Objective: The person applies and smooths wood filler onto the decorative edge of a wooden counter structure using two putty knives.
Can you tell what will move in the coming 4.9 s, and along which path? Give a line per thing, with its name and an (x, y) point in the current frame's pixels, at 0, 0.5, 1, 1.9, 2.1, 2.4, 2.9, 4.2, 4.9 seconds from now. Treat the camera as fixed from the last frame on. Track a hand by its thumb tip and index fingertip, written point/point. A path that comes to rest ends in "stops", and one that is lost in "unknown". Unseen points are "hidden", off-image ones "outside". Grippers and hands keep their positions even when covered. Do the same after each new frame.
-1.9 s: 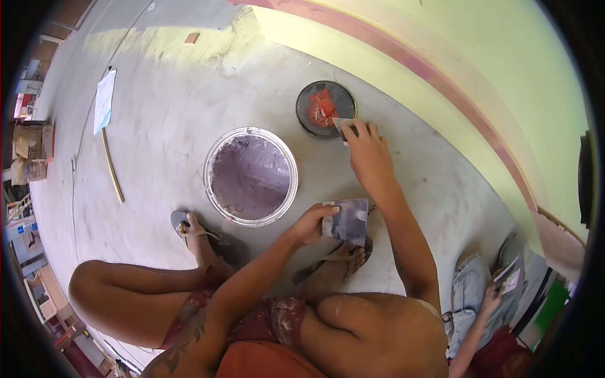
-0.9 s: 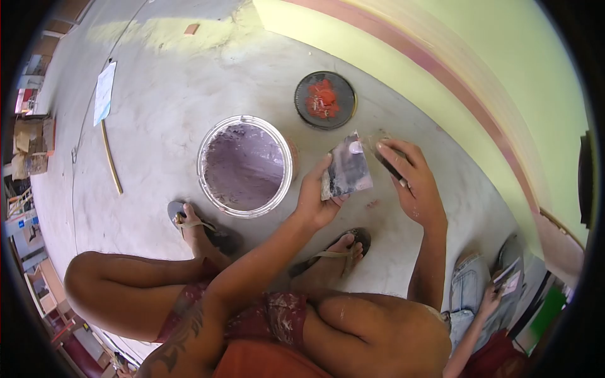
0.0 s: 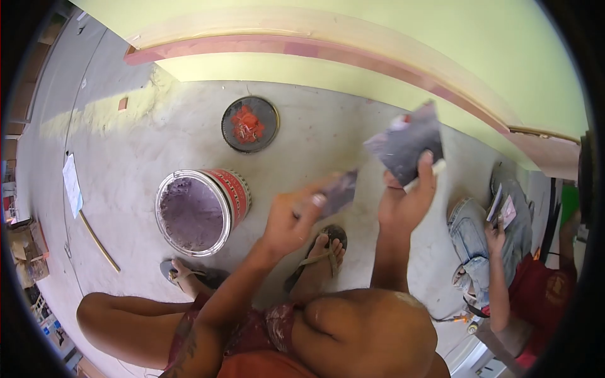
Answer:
wide putty knife with filler-crusted grip: (333, 195) (321, 192) (328, 201) (324, 197) (316, 192) (322, 203) (297, 185) (306, 181) (303, 189)
dark putty knife with white grip: (410, 146) (359, 217) (371, 236) (397, 186) (392, 221) (376, 233) (374, 154) (364, 172) (347, 179)
left hand: (325, 197)/(333, 180) (299, 171)/(319, 162) (307, 183)/(326, 176) (294, 178)/(313, 168) (292, 172)/(309, 163) (299, 179)/(316, 169) (301, 182)/(315, 190) (284, 163)/(298, 159) (291, 169)/(302, 170)
right hand: (423, 158)/(421, 145) (353, 232)/(371, 225) (362, 240)/(379, 240) (364, 203)/(369, 178) (364, 221)/(346, 195) (355, 212)/(339, 186) (383, 153)/(374, 137) (372, 192)/(344, 176) (368, 200)/(339, 188)

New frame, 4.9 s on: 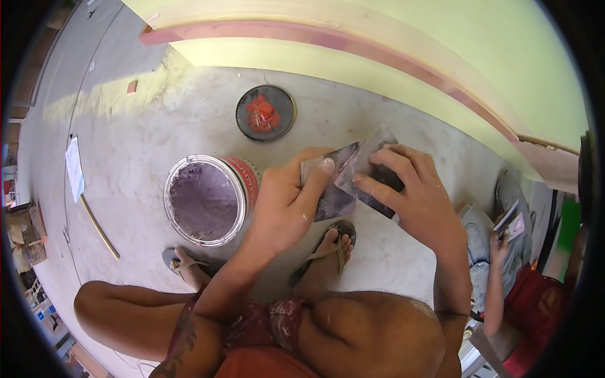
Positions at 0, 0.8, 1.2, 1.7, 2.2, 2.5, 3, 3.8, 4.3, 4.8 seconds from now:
wide putty knife with filler-crusted grip: (330, 181) (340, 159) (352, 181) (335, 182) (348, 173) (336, 179) (341, 186) (342, 181) (350, 191) (337, 179)
dark putty knife with white grip: (374, 174) (383, 182) (423, 155) (375, 171) (390, 178) (457, 180) (385, 236) (399, 202) (408, 195) (417, 189)
left hand: (321, 160)/(329, 162) (323, 166)/(328, 148) (338, 185)/(341, 170) (307, 158)/(323, 148) (335, 183)/(340, 168) (310, 161)/(323, 153) (313, 159)/(327, 154) (316, 156)/(331, 154) (325, 167)/(338, 163) (312, 157)/(324, 154)
right hand: (393, 197)/(368, 183) (403, 178)/(394, 168) (441, 158)/(432, 146) (372, 182)/(382, 159) (410, 169)/(405, 156) (457, 184)/(464, 168) (374, 231)/(388, 215) (375, 208)/(396, 175) (359, 179)/(360, 156) (396, 187)/(406, 166)

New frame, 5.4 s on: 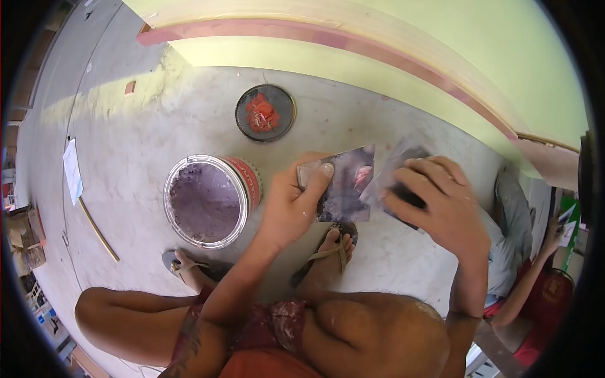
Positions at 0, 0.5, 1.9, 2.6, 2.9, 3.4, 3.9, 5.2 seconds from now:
wide putty knife with filler-crusted grip: (340, 184) (339, 188) (348, 159) (347, 186) (341, 180) (341, 183) (340, 180) (344, 178)
dark putty knife with white grip: (397, 181) (386, 183) (392, 197) (391, 202) (393, 185) (404, 179) (390, 175) (401, 211)
left hand: (327, 165)/(335, 161) (334, 171)/(340, 167) (323, 162)/(331, 142) (321, 158)/(337, 154) (324, 161)/(333, 155) (325, 165)/(338, 160) (334, 170)/(340, 164) (318, 155)/(332, 148)
right hand: (411, 204)/(395, 197) (402, 205)/(384, 195) (414, 192)/(407, 180) (373, 203)/(382, 194) (405, 211)/(387, 197) (414, 204)/(397, 197) (397, 202)/(382, 193) (398, 245)/(416, 233)

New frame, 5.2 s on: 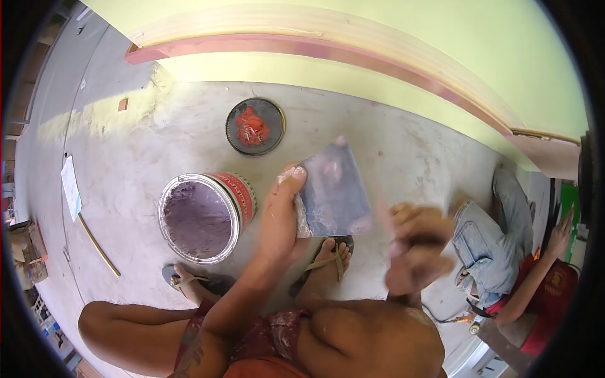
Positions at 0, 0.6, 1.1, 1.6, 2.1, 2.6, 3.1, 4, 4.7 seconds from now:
wide putty knife with filler-crusted grip: (329, 192) (323, 197) (325, 192) (328, 187) (326, 179) (332, 164) (339, 186) (341, 187) (344, 187)
dark putty knife with white grip: (386, 225) (391, 173) (411, 157) (396, 208) (394, 200) (446, 185) (455, 111) (463, 112) (470, 114)
left hand: (301, 171)/(317, 163) (296, 175)/(311, 170) (291, 173)/(306, 163) (293, 169)/(307, 160) (321, 202)/(327, 172) (317, 178)/(323, 156) (306, 171)/(328, 166) (316, 173)/(333, 171) (319, 174)/(336, 172)
right hand: (384, 258)/(400, 246) (380, 185)/(392, 154) (418, 160)/(402, 148) (374, 222)/(384, 191) (419, 193)/(397, 187) (459, 195)/(443, 168) (467, 139)/(468, 108) (476, 134)/(473, 107) (482, 135)/(480, 109)

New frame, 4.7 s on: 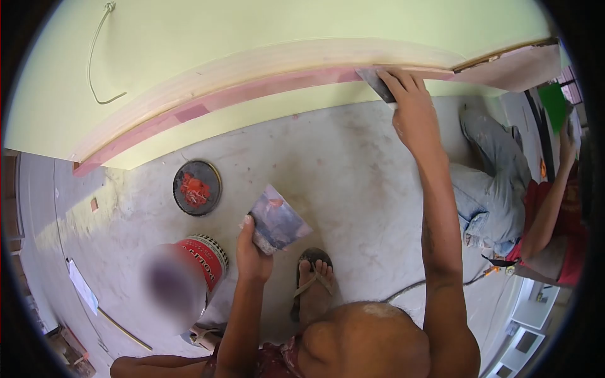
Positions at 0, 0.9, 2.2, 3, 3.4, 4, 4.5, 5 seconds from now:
wide putty knife with filler-crusted grip: (275, 220) (277, 223) (294, 225) (349, 214) (282, 205) (326, 209) (305, 187) (303, 182)
dark putty knife with white grip: (377, 84) (402, 90) (424, 91) (401, 145) (338, 106) (444, 114) (421, 68) (338, 73)
left hand: (246, 218)/(264, 209) (248, 219)/(265, 209) (266, 220)/(282, 205) (324, 198)/(342, 188) (252, 192)/(276, 180) (281, 185)/(309, 176) (289, 175)/(299, 173) (287, 169)/(298, 166)
right hand: (402, 100)/(385, 73) (424, 109)/(408, 79) (442, 112)/(429, 80) (401, 152)/(403, 128) (345, 130)/(352, 99) (458, 135)/(438, 97) (433, 87)/(420, 62) (355, 100)/(350, 77)

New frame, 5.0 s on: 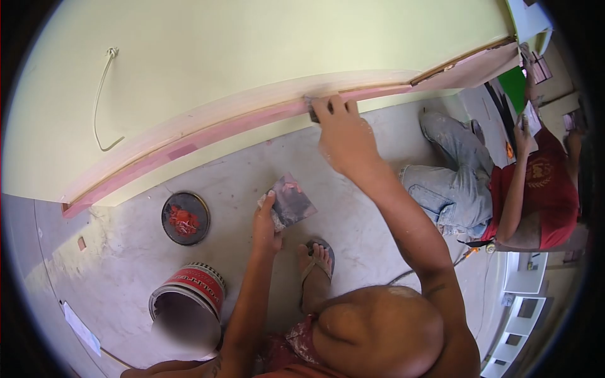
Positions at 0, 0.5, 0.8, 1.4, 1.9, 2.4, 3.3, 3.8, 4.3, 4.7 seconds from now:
wide putty knife with filler-crusted grip: (287, 203) (272, 196) (299, 199) (282, 195) (262, 195) (290, 202) (281, 196) (284, 189) (312, 202) (309, 200)
dark putty knife with white grip: (312, 108) (306, 165) (344, 166) (335, 104) (297, 133) (372, 144) (330, 121) (328, 125) (352, 170) (394, 81)
left hand: (272, 194)/(280, 190) (252, 188)/(265, 180) (269, 182)/(287, 170) (260, 185)/(273, 176) (239, 186)/(250, 180) (264, 187)/(284, 178) (258, 186)/(270, 177) (264, 180)/(275, 174) (285, 186)/(304, 175) (288, 186)/(300, 181)
right hand: (328, 131)/(323, 111) (321, 183)/(297, 148) (358, 178)/(336, 151) (346, 133)/(343, 104) (323, 153)/(303, 126) (369, 149)/(368, 123) (335, 146)/(332, 112) (341, 151)/(331, 120) (369, 176)/(346, 159) (408, 83)/(393, 76)

